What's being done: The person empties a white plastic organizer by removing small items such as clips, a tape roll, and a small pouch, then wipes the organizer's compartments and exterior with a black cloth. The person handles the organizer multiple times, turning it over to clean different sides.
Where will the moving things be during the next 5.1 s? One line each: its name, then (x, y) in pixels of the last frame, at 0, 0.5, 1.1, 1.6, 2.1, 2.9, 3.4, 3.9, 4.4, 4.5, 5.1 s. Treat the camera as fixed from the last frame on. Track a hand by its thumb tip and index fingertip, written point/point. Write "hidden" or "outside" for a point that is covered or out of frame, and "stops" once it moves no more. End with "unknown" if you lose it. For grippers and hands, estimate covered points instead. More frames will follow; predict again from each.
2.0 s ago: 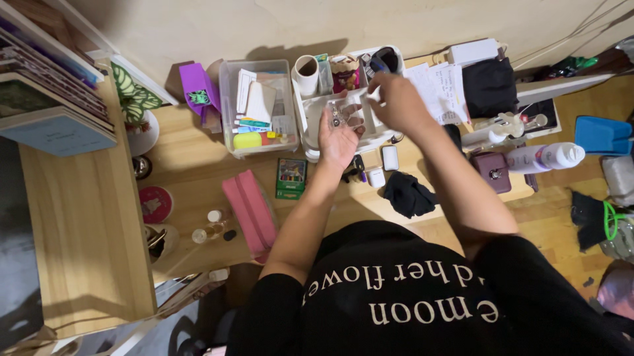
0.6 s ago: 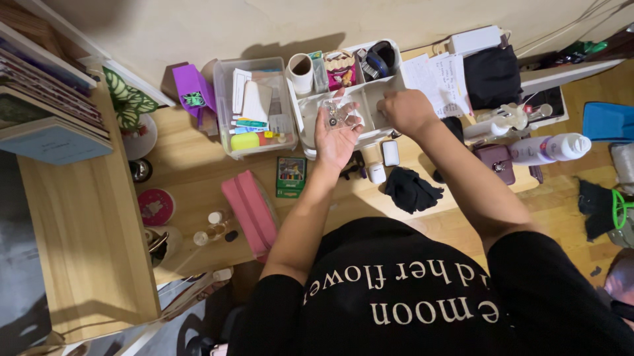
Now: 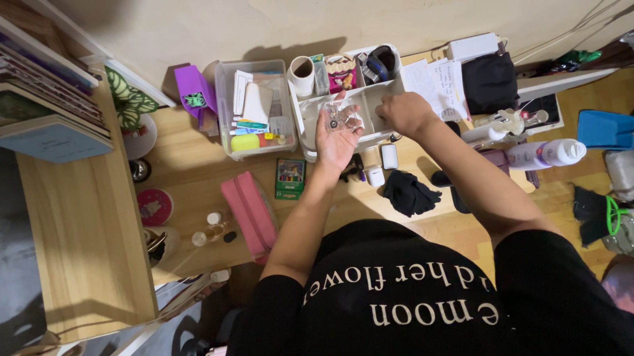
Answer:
right hand: (388, 117)/(388, 118) (389, 110)/(388, 105) (395, 90)/(393, 86) (386, 105)/(388, 107) (351, 106)/(355, 101) (378, 111)/(382, 112) (388, 97)/(386, 95) (392, 117)/(383, 90) (387, 103)/(376, 93) (381, 100)/(376, 91) (386, 102)/(392, 106)

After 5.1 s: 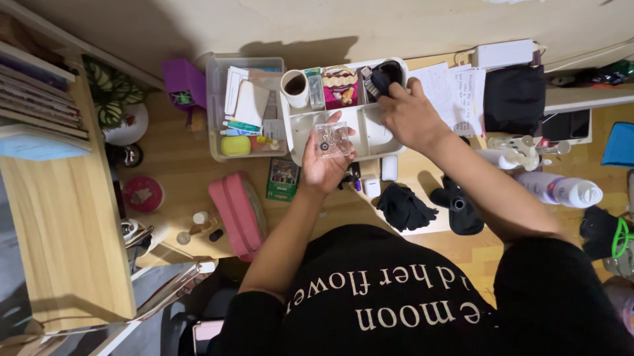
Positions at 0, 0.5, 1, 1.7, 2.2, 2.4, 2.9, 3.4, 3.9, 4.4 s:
small clear plastic jewelry box: (333, 139) (331, 140) (336, 145) (391, 163) (415, 170) (420, 181) stops
blue and black tape roll: (385, 76) (385, 76) (385, 76) (385, 76) (385, 76) (385, 76) (383, 92) (389, 94) (314, 126) (271, 186)
metal clip keychain with dark fob: (369, 82) (369, 82) (369, 82) (369, 82) (369, 82) (369, 82) (369, 82) (369, 82) (369, 82) (384, 69)
left hand: (312, 129)/(339, 114) (309, 127)/(338, 112) (312, 128)/(335, 119) (343, 147)/(344, 137) (363, 132)/(364, 120) (371, 106)/(385, 78) (367, 89)/(388, 79) (381, 85)/(391, 85) (313, 132)/(300, 115) (273, 189)/(263, 178)
right hand: (390, 122)/(397, 127) (389, 127)/(392, 122) (342, 163)/(334, 127) (428, 168)/(429, 141) (408, 176)/(418, 147) (415, 163)/(431, 137) (426, 162)/(441, 143) (428, 166)/(442, 149) (402, 112)/(409, 93) (379, 75)/(389, 68)

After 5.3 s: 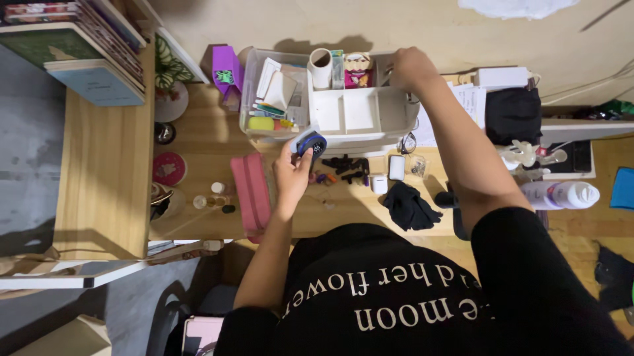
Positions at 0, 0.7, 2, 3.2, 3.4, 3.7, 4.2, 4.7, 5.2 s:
blue and black tape roll: (311, 145) (310, 145) (306, 211) (302, 199) stops
small magenta patterned pouch: (358, 70) (358, 70) (358, 70) (365, 50) (399, 32) (400, 45) (356, 64) (355, 60) (431, 137)
white cardboard-core roll: (320, 66) (320, 66) (320, 66) hidden hidden hidden (244, 116) (254, 130) (263, 145)
small green and clear packet: (338, 69) (338, 69) (338, 69) (338, 62) (335, 58) (335, 53) (259, 113) (266, 129) (272, 143)
metal clip keychain with dark fob: (390, 69) (390, 75) (337, 199) (351, 195) stops
left hand: (310, 148)/(303, 137) (310, 146)/(302, 137) (304, 208)/(303, 191) (339, 82)/(336, 36) (335, 82)/(335, 44) (335, 73)/(337, 36) (268, 132)/(247, 102) (286, 170)/(281, 149) (290, 170)/(271, 148)
right hand: (398, 74)/(389, 69) (400, 89)/(402, 81) (341, 201)/(341, 197) (371, 63)/(380, 54) (400, 46)/(412, 41) (402, 52)/(408, 45) (360, 70)/(369, 61) (369, 62)/(382, 59) (439, 143)/(450, 140)

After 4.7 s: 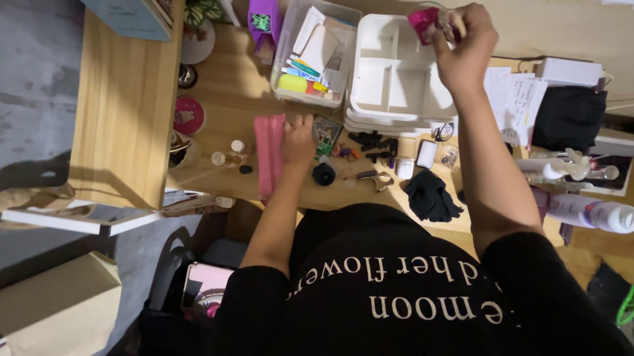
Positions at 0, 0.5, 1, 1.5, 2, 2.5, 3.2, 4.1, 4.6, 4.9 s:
white plastic tiered organizer: (404, 71) (404, 71) (404, 71) (404, 71) (418, 77) (419, 95) (458, 76) (469, 95) (471, 117) (467, 122)
black cloth: (431, 197) (431, 197) (431, 197) (431, 197) (444, 187) (519, 137) (479, 174) (429, 197) stops
small magenta patterned pouch: (433, 26) (498, 136) (471, 135) (457, 135) (469, 140) stops
white cardboard-core roll: (290, 95) (295, 112) (300, 128) stops
small green and clear packet: (303, 93) (306, 110) (309, 124) stops
left hand: (312, 138)/(310, 115) (316, 138)/(300, 112) (384, 131)/(382, 105) (369, 136)/(368, 109) (365, 79)/(345, 50) (373, 93)/(358, 72) (395, 100)/(374, 68) (407, 107)/(384, 75) (413, 115)/(394, 81) (413, 120)/(394, 86)
right hand: (436, 29)/(453, 28) (496, 136)/(509, 135) (472, 132)/(478, 138) (458, 133)/(486, 125) (434, 192)/(436, 179) (521, 126)/(532, 109) (467, 152)/(464, 157) (482, 146)/(485, 125) (475, 153)/(467, 135) (462, 156)/(462, 147)

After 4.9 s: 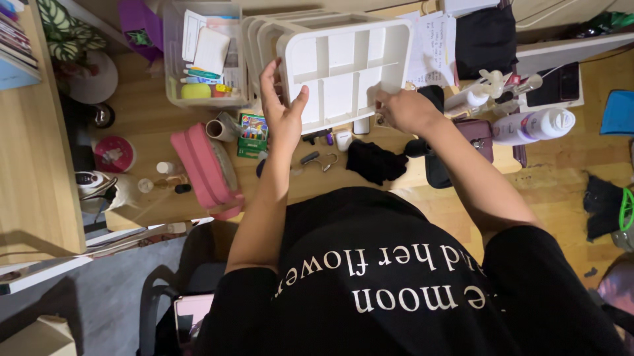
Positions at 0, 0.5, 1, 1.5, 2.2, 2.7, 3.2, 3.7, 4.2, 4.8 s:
left hand: (308, 89)/(278, 61) (304, 86)/(274, 65) (302, 86)/(272, 65) (307, 88)/(278, 65) (300, 84)/(271, 65) (302, 83)/(272, 63) (313, 92)/(281, 75) (312, 93)/(281, 76) (297, 98)/(267, 78) (296, 101)/(267, 76)
right hand: (382, 111)/(380, 103) (398, 118)/(400, 115) (395, 109)/(395, 98) (371, 113)/(366, 101) (390, 117)/(394, 115) (387, 114)/(390, 111) (331, 137)/(324, 118) (347, 130)/(345, 126) (392, 112)/(398, 108) (384, 61)/(371, 49)

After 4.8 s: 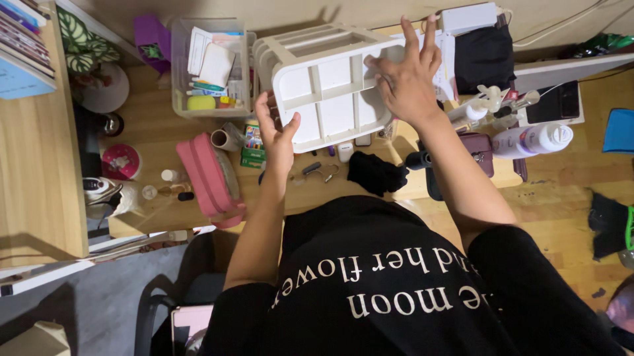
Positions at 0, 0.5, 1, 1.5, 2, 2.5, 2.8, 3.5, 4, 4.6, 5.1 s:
white plastic tiered organizer: (333, 87) (332, 80) (336, 87) (337, 66) (337, 81) (312, 100) (324, 126) (363, 150) (371, 154) (341, 154) (295, 126)
black cloth: (376, 173) (376, 173) (376, 173) (376, 173) (371, 180) (400, 177) (374, 239) (383, 278) (445, 350) (426, 326) (469, 279)
left hand: (299, 114)/(272, 89) (311, 120)/(284, 95) (311, 120)/(285, 97) (315, 123)/(290, 99) (299, 126)/(271, 100) (296, 165)/(253, 130) (331, 209)/(315, 188) (338, 208)/(300, 172) (343, 219)/(304, 175) (341, 230)/(287, 188) (304, 211)/(247, 172)
right hand: (385, 79)/(373, 68) (386, 84)/(383, 79) (388, 104)/(390, 100) (367, 122)/(363, 124) (364, 177)/(363, 155) (410, 151)/(417, 137) (390, 169)/(397, 160) (381, 163)/(387, 153) (393, 201)/(378, 196) (393, 186)/(385, 181) (447, 155)/(443, 146)

